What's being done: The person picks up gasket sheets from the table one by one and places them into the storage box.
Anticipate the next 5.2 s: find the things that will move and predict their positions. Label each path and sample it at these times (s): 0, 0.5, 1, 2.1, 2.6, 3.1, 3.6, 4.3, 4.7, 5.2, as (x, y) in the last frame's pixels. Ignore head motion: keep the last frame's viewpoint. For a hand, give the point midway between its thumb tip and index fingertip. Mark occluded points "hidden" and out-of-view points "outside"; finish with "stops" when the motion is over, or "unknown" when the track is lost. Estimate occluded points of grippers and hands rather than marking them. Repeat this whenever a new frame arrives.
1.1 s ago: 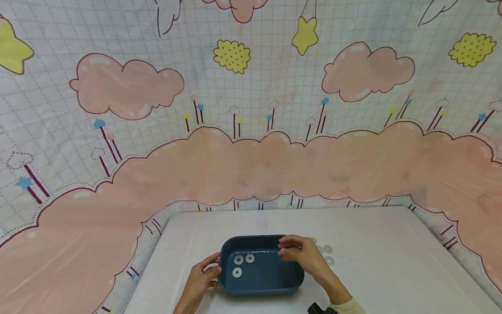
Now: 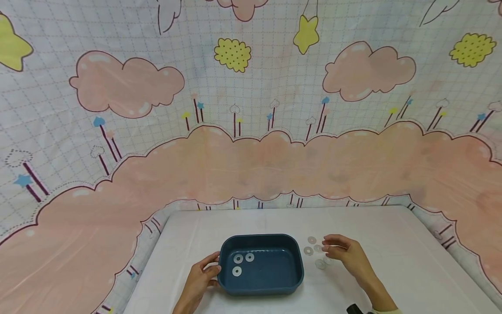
silver metal washer: (328, 249) (328, 249) (328, 249) (327, 248) (327, 248) (331, 249) (333, 250) (329, 246) (322, 243) (307, 242)
right hand: (319, 242) (329, 244) (329, 245) (324, 248) (323, 248) (328, 248) (331, 246) (326, 241) (319, 239) (304, 238)

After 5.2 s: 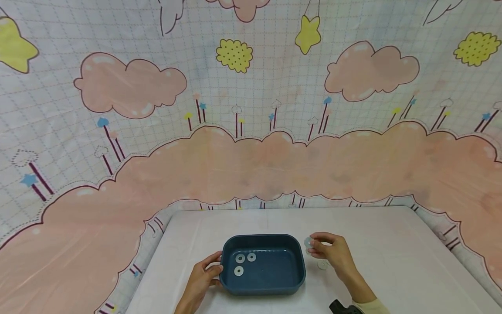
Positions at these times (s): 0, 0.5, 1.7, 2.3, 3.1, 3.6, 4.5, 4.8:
silver metal washer: (309, 242) (291, 245) (261, 253) (253, 257) (249, 266) stops
right hand: (306, 238) (288, 241) (256, 248) (250, 254) (245, 263) (246, 264) (248, 254) (258, 252)

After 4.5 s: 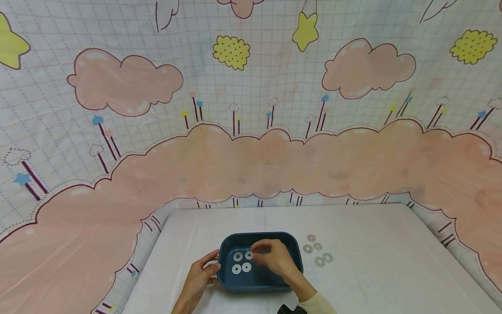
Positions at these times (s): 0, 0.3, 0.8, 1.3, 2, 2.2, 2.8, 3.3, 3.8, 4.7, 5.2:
right hand: (246, 253) (256, 250) (279, 245) (303, 242) (318, 242) (319, 242) (316, 241) stops

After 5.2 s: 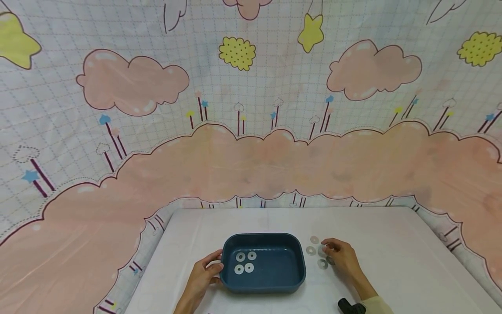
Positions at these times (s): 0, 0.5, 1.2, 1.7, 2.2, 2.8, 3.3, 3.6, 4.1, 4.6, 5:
silver metal washer: (322, 249) (321, 245) (312, 241) (300, 241) (285, 241) (272, 243) (265, 248) (262, 252) (260, 259) (261, 263) (260, 265)
right hand: (319, 246) (317, 242) (307, 238) (296, 238) (281, 237) (269, 239) (261, 246) (258, 249) (256, 256) stops

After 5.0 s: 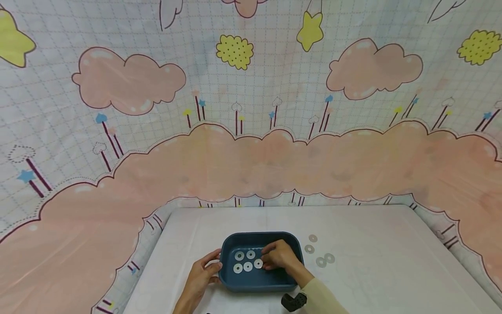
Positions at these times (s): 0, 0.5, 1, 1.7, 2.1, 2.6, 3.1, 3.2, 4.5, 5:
right hand: (257, 256) (262, 246) (273, 241) (296, 234) (306, 233) (315, 232) (318, 232) (317, 232) (309, 237) (309, 239)

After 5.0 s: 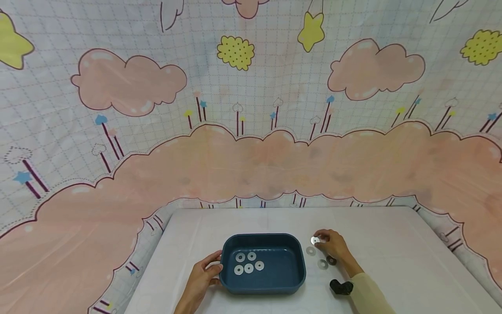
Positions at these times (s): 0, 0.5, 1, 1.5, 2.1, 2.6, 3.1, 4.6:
silver metal washer: (315, 240) (318, 241) (320, 241) (315, 240) (307, 238) (294, 238) (280, 239) (263, 250)
right hand: (310, 240) (315, 238) (317, 238) (312, 236) (303, 235) (291, 234) (277, 235) (260, 247)

